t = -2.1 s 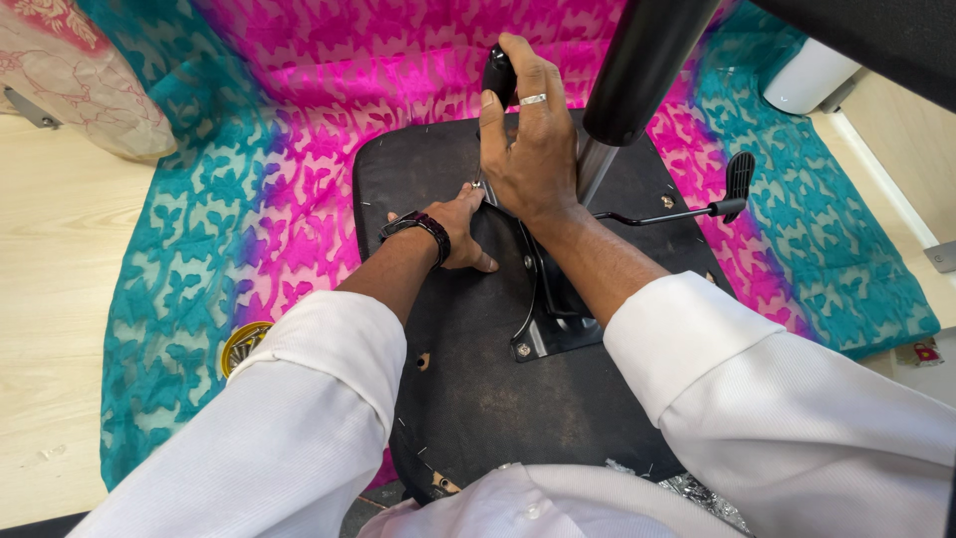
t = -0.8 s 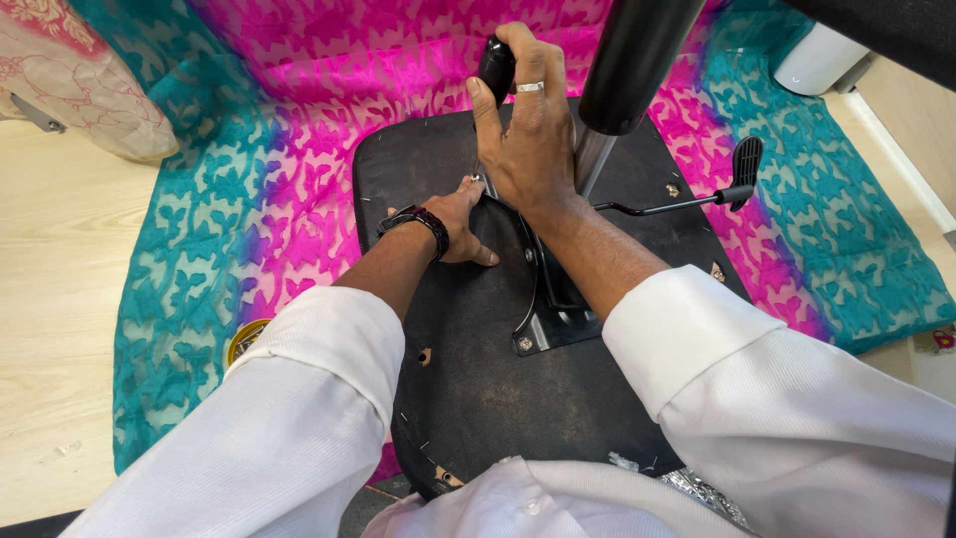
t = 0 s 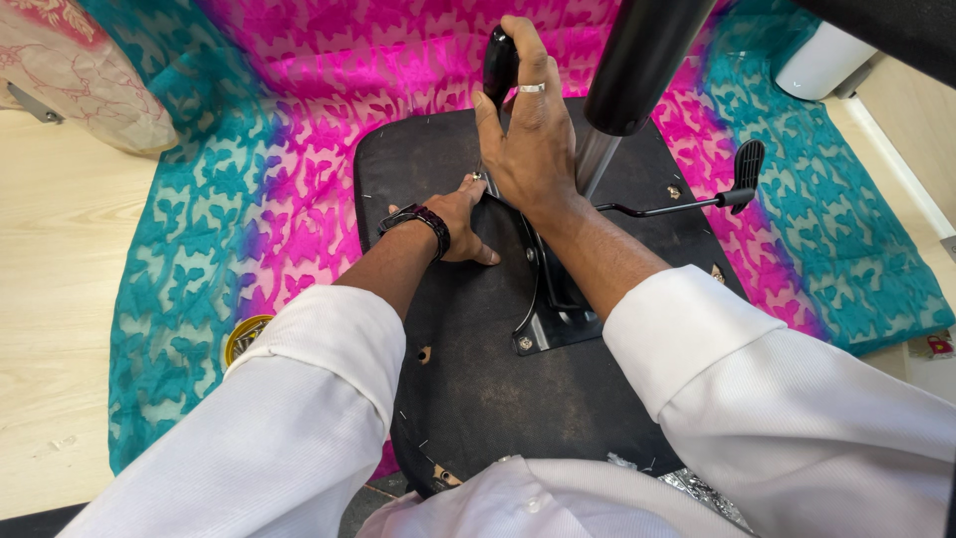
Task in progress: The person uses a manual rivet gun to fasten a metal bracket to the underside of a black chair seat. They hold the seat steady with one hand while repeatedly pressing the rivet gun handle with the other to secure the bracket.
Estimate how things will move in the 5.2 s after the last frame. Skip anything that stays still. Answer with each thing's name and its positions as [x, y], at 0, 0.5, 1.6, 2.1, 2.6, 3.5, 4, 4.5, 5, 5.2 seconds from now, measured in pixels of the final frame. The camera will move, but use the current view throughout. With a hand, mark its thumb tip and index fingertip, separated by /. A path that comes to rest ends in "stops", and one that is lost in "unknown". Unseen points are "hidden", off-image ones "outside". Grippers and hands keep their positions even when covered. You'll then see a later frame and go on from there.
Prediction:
right hand: [479, 96]/[515, 26] [484, 100]/[521, 27] [481, 94]/[515, 23] [489, 90]/[516, 24] [499, 89]/[531, 23] [489, 87]/[526, 26] [481, 94]/[517, 23] stops

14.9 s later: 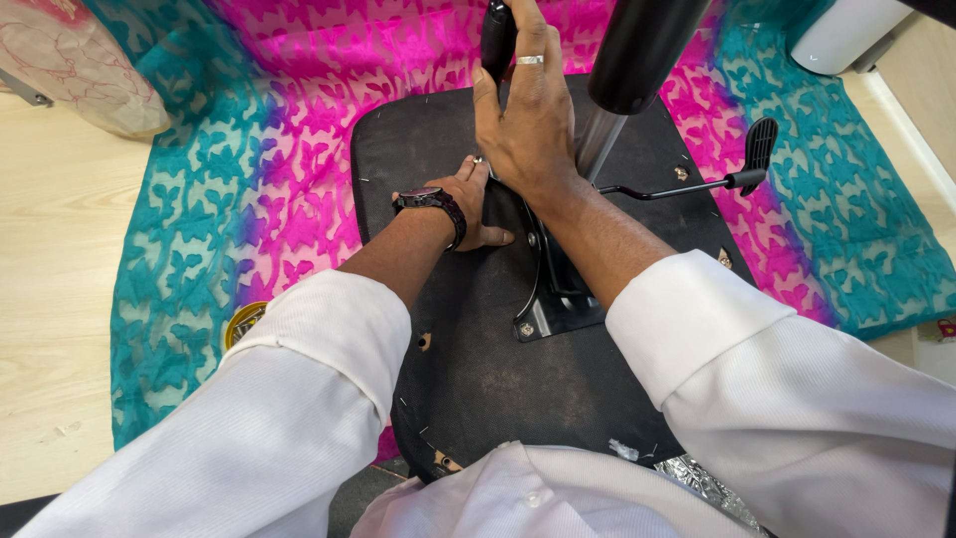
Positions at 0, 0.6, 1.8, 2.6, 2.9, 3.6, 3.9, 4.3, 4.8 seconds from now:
right hand: [480, 72]/outside [474, 78]/[498, 6] [481, 68]/[510, 4] [490, 68]/[520, 4] [476, 69]/[509, 1] [468, 77]/[492, 14] [476, 75]/[509, 5] [485, 76]/[518, 12] [485, 71]/[518, 26]

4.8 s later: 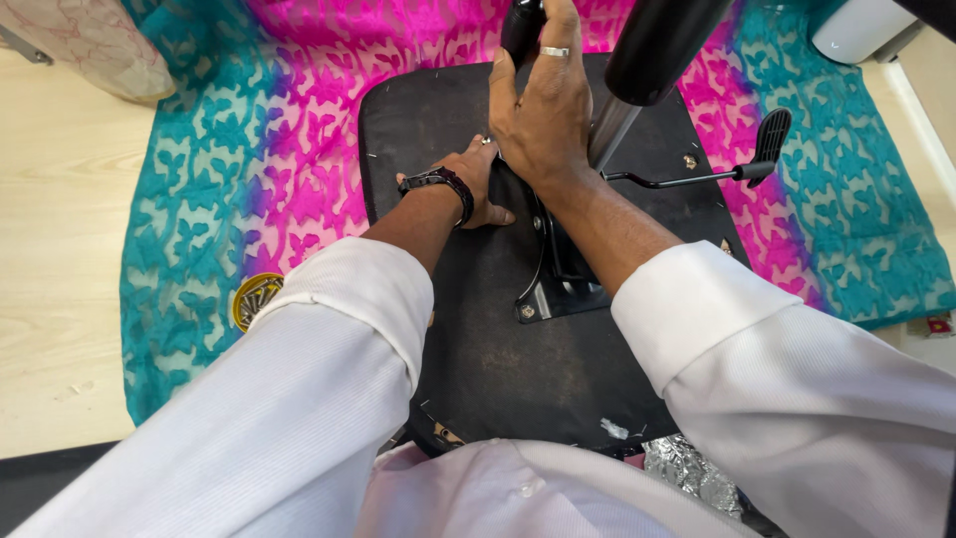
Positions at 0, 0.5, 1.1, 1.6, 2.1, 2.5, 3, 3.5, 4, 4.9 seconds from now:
right hand: [501, 50]/[540, 4] [490, 61]/outside [486, 52]/outside [485, 61]/outside [494, 55]/outside [496, 54]/outside [494, 43]/outside [499, 59]/outside [490, 67]/outside [487, 56]/outside

